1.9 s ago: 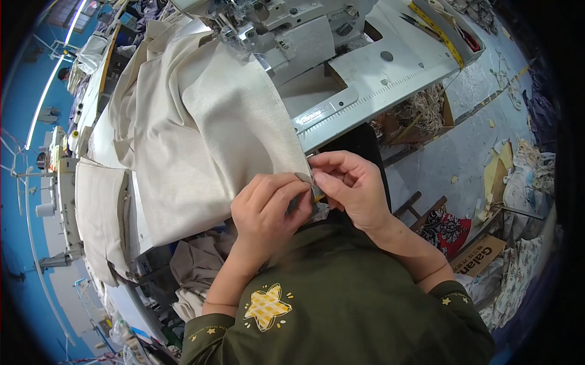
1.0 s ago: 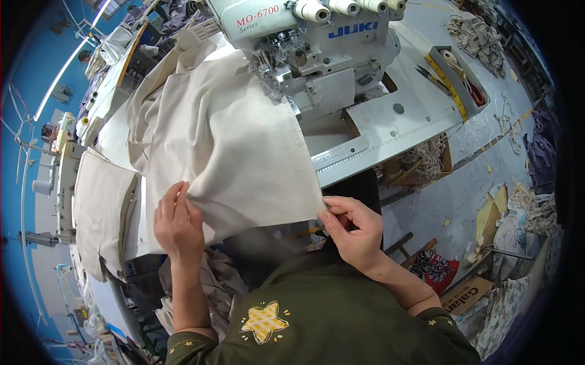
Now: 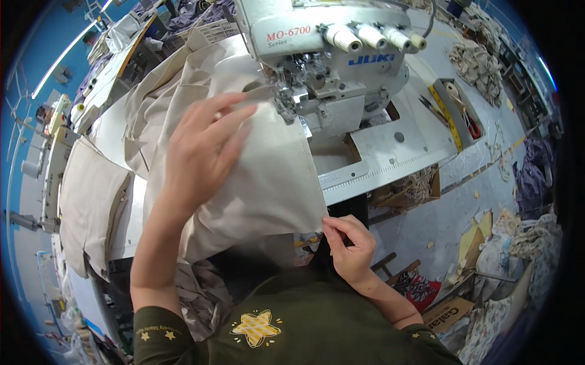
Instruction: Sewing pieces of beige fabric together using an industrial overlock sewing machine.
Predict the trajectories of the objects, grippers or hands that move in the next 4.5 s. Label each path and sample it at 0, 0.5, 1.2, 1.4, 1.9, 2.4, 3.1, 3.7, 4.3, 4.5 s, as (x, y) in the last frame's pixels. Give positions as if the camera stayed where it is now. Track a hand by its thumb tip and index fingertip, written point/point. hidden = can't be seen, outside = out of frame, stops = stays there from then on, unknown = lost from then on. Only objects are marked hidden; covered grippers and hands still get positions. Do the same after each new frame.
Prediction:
beige fabric garment piece: (239, 173) (239, 166) (223, 143) (229, 145) (217, 118) (205, 155) (224, 164) (207, 161) (234, 175) (235, 178)
left hand: (238, 129)/(243, 107) (246, 114)/(257, 101) (236, 75)/(242, 66) (247, 90)/(243, 75) (262, 169)/(276, 148) (247, 118)/(253, 102) (181, 194)/(170, 179) (160, 152)/(150, 131) (266, 111)/(264, 112) (263, 109)/(259, 102)
right hand: (326, 226)/(325, 218) (323, 223)/(322, 215) (306, 165)/(303, 156) (303, 160)/(301, 150) (302, 158)/(302, 146) (283, 210)/(292, 200) (342, 176)/(346, 173) (286, 158)/(299, 141) (284, 230)/(288, 211) (300, 250)/(299, 246)

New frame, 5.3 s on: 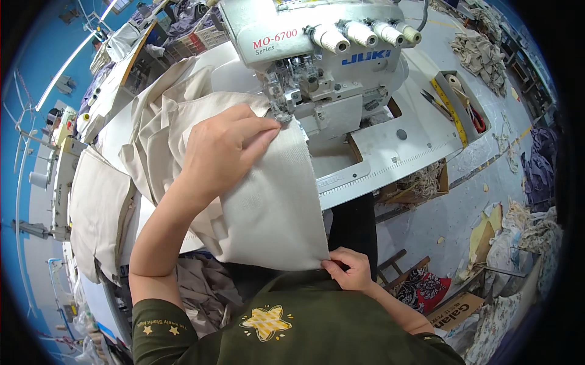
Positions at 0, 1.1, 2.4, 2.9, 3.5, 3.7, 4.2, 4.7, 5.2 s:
beige fabric garment piece: (242, 192) (229, 140) (196, 101) (172, 98) (215, 96) (216, 83) (207, 87) stops
left hand: (269, 133)/(272, 127) (236, 75)/(237, 68) (258, 153)/(274, 140) (240, 135)/(244, 113) (196, 141)/(187, 113) (189, 132)/(181, 110) (117, 221)/(117, 220) (113, 215)/(117, 215) (113, 212)/(117, 212)
right hand: (323, 263)/(324, 258) (314, 209)/(313, 202) (295, 156)/(300, 143) (316, 172)/(317, 155) (324, 171)/(323, 166) (333, 164)/(333, 161) (335, 158)/(337, 153) (178, 237)/(178, 233) (116, 185)/(124, 190)

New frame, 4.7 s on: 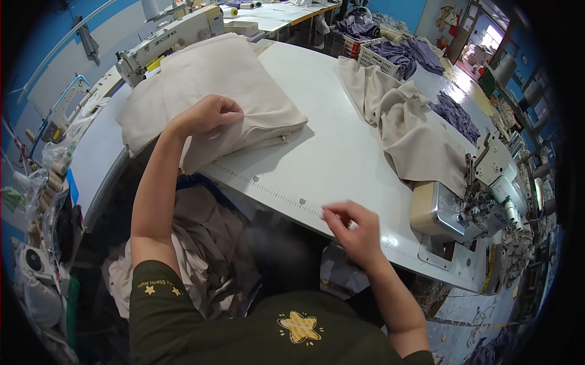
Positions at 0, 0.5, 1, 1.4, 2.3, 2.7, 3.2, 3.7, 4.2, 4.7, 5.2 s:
beige fabric garment piece: (208, 89) (210, 89) (210, 110) (262, 159) (383, 252) (393, 255) (382, 207) (380, 207) (374, 218) (381, 221) (395, 206)
left hand: (239, 117)/(238, 121) (244, 115)/(244, 119) (264, 211)/(265, 207) (287, 234)/(289, 229) (364, 170)/(353, 160) (336, 169)/(337, 169) (301, 86)/(301, 72) (447, 218)/(457, 211) (447, 216)/(452, 214) (450, 211)/(451, 208) (441, 165)/(448, 166)
right hand: (329, 213)/(328, 209) (284, 103)/(280, 114) (334, 117)/(332, 115) (456, 243)/(454, 230) (458, 320)/(459, 313) (467, 316)/(469, 307) (457, 231)/(451, 223) (430, 256)/(438, 244) (374, 298)/(372, 297) (377, 306)/(382, 302) (402, 288)/(406, 287)

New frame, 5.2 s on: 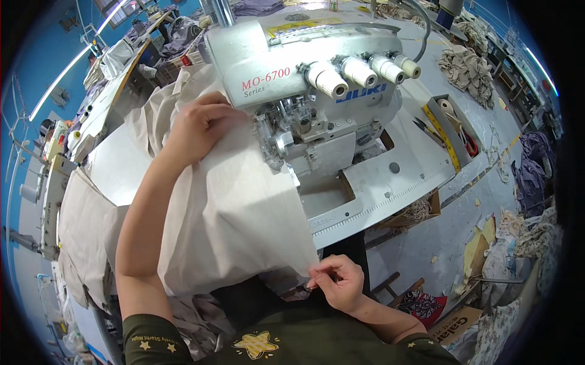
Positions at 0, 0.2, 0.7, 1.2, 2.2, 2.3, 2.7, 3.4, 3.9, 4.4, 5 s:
beige fabric garment piece: (210, 219) (203, 207) (198, 193) (175, 185) (207, 227) (207, 224) (200, 219) (202, 214) (201, 214) (227, 229) (225, 234)
left hand: (230, 125)/(239, 116) (220, 106)/(227, 98) (202, 84)/(204, 75) (249, 203)/(262, 191) (175, 212)/(159, 197) (176, 200)/(156, 180) (132, 174)/(125, 161) (266, 206)/(266, 199) (262, 199)/(264, 190) (257, 176)/(253, 171) (259, 174)/(252, 166)
right hand: (312, 273)/(317, 268) (305, 255)/(302, 249) (290, 200)/(285, 188) (288, 199)/(286, 185) (329, 216)/(334, 210) (325, 214)/(331, 206) (285, 197)/(289, 188) (288, 202)/(289, 190) (285, 199)/(289, 185) (307, 270)/(312, 260) (317, 287)/(316, 280)

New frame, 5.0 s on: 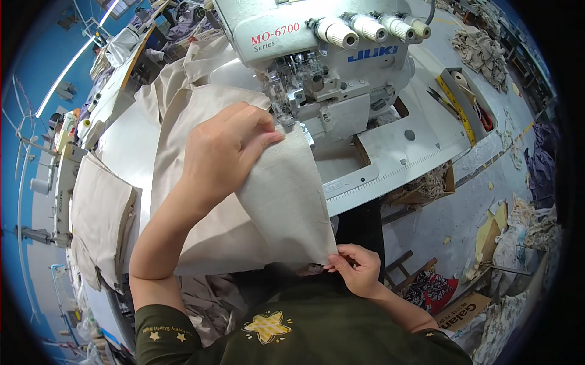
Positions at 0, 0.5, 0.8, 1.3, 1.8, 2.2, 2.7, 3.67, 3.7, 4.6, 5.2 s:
beige fabric garment piece: (238, 201) (238, 192) (238, 180) (227, 160) (212, 130) (202, 131) (200, 163) (209, 174) (210, 174) (243, 194) (240, 185)
left hand: (272, 136)/(265, 127) (268, 131)/(269, 127) (260, 111)/(262, 106) (223, 71)/(233, 61) (269, 172)/(277, 157) (256, 146)/(270, 132) (174, 139)/(173, 132) (219, 166)/(214, 131) (250, 175)/(250, 139) (277, 141)/(273, 135) (269, 129)/(271, 124)
right hand: (331, 258)/(331, 251) (330, 259)/(331, 253) (333, 245)/(333, 240) (312, 185)/(309, 177) (306, 165)/(305, 150) (300, 173)/(308, 159) (288, 230)/(299, 221) (293, 167)/(299, 148) (293, 167)/(300, 148) (329, 270)/(334, 272) (334, 269)/(333, 266)

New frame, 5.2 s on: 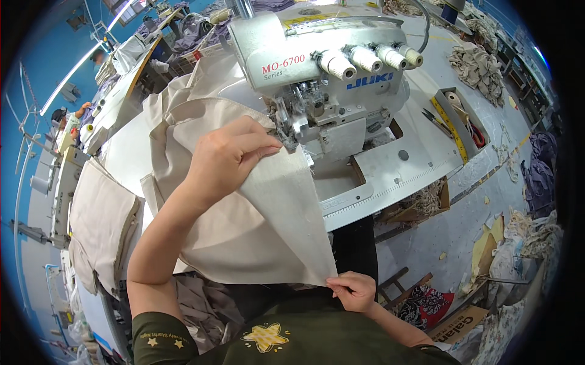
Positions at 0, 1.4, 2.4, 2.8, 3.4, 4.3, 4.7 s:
beige fabric garment piece: (242, 201) (212, 134) (192, 117) (192, 136) (200, 115) (185, 126) (185, 126)
left hand: (272, 150)/(274, 145) (273, 204)/(286, 182) (255, 144)/(255, 129) (224, 197)/(219, 168) (209, 154)/(196, 136) (148, 238)/(142, 231) (118, 233)/(118, 231)
right hand: (330, 282)/(328, 280) (300, 191)/(300, 175) (313, 192)/(314, 188) (315, 193)/(317, 190) (320, 187)/(322, 184) (335, 177)/(338, 173) (332, 175)/(339, 171)

